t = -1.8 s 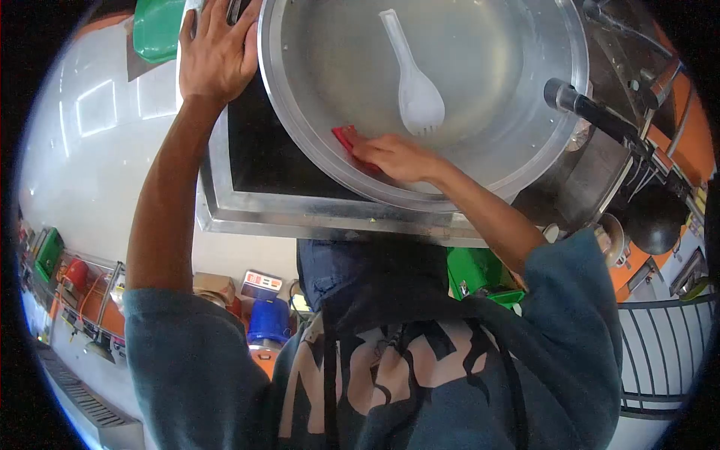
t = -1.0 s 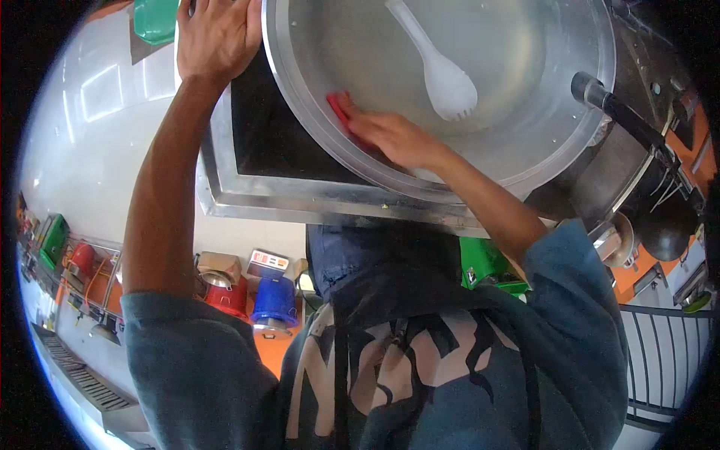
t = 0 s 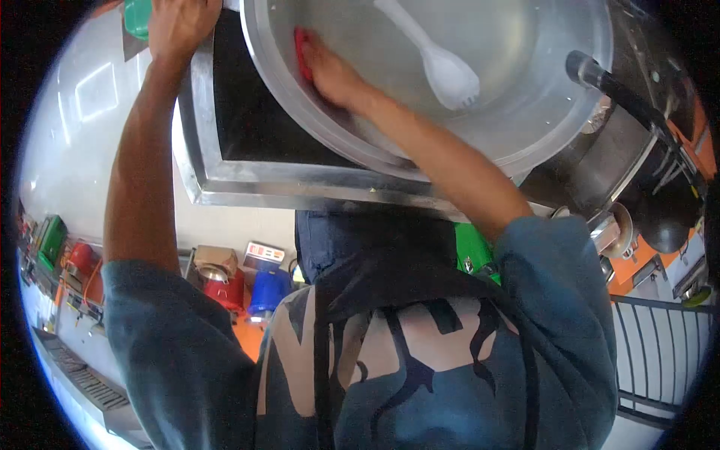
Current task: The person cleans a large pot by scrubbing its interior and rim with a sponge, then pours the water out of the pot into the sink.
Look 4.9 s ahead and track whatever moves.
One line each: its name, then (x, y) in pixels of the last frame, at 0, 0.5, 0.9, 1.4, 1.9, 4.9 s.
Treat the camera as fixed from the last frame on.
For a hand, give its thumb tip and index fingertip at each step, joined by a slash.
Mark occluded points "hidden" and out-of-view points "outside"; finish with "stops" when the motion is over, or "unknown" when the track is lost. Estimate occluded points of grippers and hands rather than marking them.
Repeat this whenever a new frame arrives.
red scouring sponge: (303, 53) (326, 80) (349, 113) (345, 102) (375, 144) hidden
right hand: (303, 48)/(303, 35) (333, 91)/(328, 82) (359, 117)/(352, 103) (348, 105)/(345, 99) (370, 141)/(357, 124) unknown

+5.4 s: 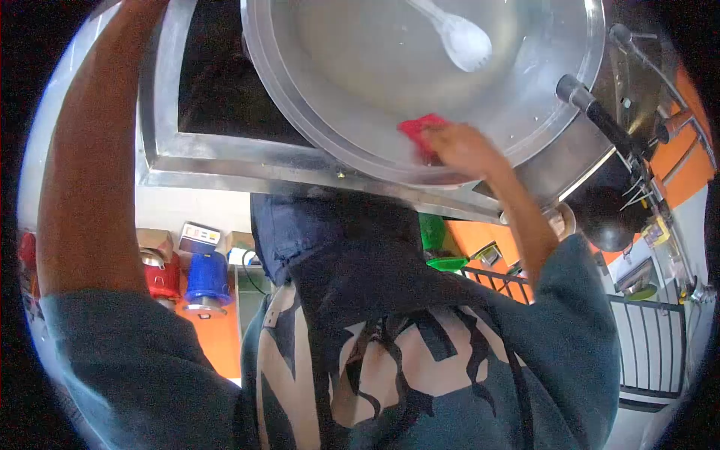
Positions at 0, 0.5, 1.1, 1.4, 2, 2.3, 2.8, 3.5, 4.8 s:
red scouring sponge: hidden (452, 129) (530, 79) (527, 91) (452, 126) (375, 111) (365, 63) (429, 56) (474, 125)

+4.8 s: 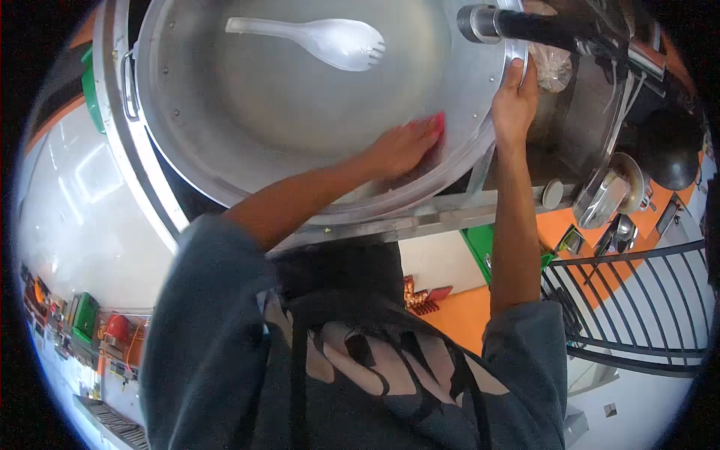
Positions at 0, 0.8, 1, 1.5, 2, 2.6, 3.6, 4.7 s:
red scouring sponge: (431, 127) (468, 63) (462, 22) outside outside outside outside outside
left hand: (441, 128)/(439, 121) (484, 69)/(476, 39) (485, 48)/(471, 16) outside outside outside outside outside

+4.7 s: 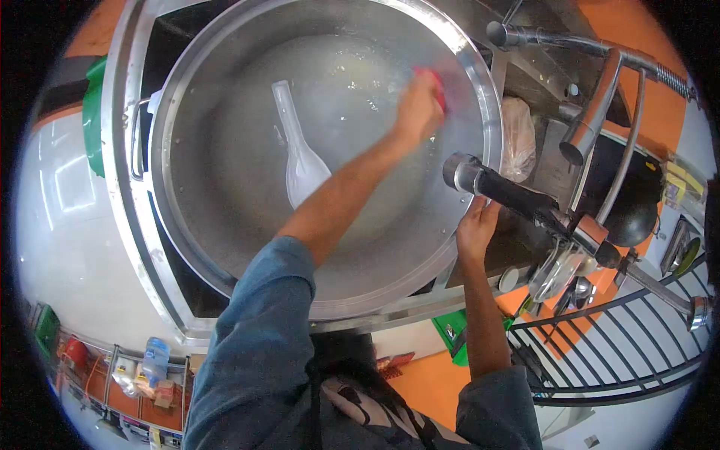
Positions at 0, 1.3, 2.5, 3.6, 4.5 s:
red scouring sponge: (432, 88) (440, 121) (434, 211) (342, 231) (348, 291)
left hand: (438, 92)/(434, 91) (439, 131)/(439, 126) (422, 226)/(422, 227) (341, 237)/(340, 223) (348, 303)/(360, 297)
right hand: (478, 194)/(492, 179) (482, 187)/(489, 176) (483, 187)/(492, 175) (494, 196)/(503, 179) (486, 190)/(500, 175)

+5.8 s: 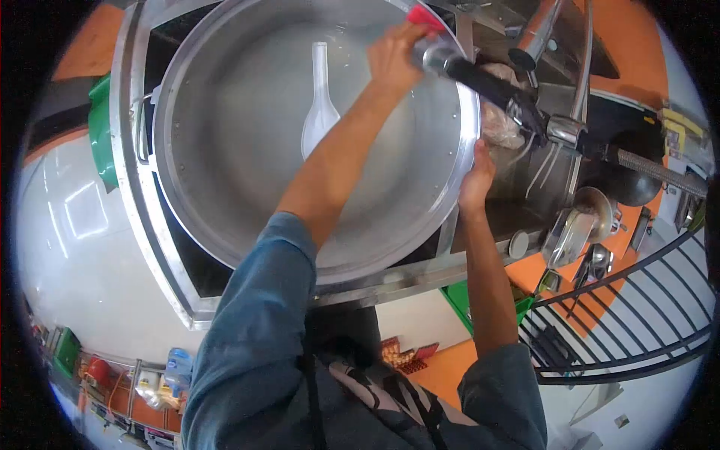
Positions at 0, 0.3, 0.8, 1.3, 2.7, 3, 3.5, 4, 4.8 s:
red scouring sponge: (423, 20) outside (456, 142) (343, 264) (308, 185) (308, 206) (228, 217) (188, 136) (205, 85)
left hand: (431, 41)/(425, 35) outside (461, 162)/(457, 154) (335, 276)/(340, 268) (297, 187)/(288, 178) (299, 200)/(291, 188) (157, 169)/(156, 150) (143, 123)/(142, 86) (144, 126)/(146, 87)
right hand: (480, 143)/(471, 137) (475, 150)/(472, 142) (477, 145)/(466, 139) (481, 139)/(475, 128) (473, 144)/(485, 134) (360, 207)/(370, 178) (227, 219)/(226, 198) (185, 135)/(192, 107) (193, 94)/(200, 89)

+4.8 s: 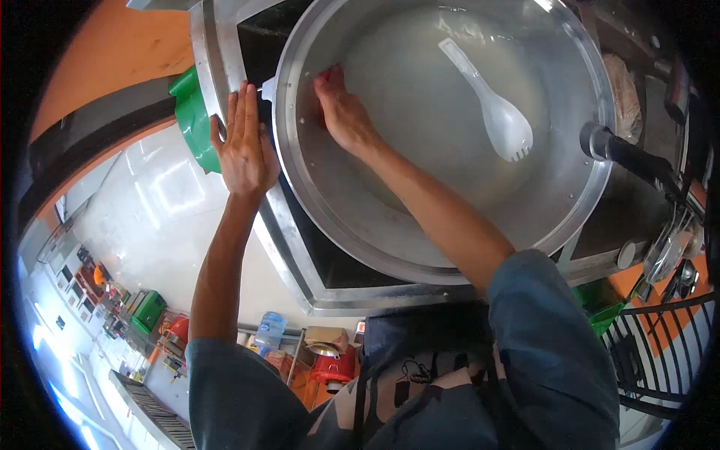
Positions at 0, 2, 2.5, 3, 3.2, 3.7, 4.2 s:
red scouring sponge: (326, 79) hidden hidden (555, 108) (548, 74) (464, 9) (385, 24)

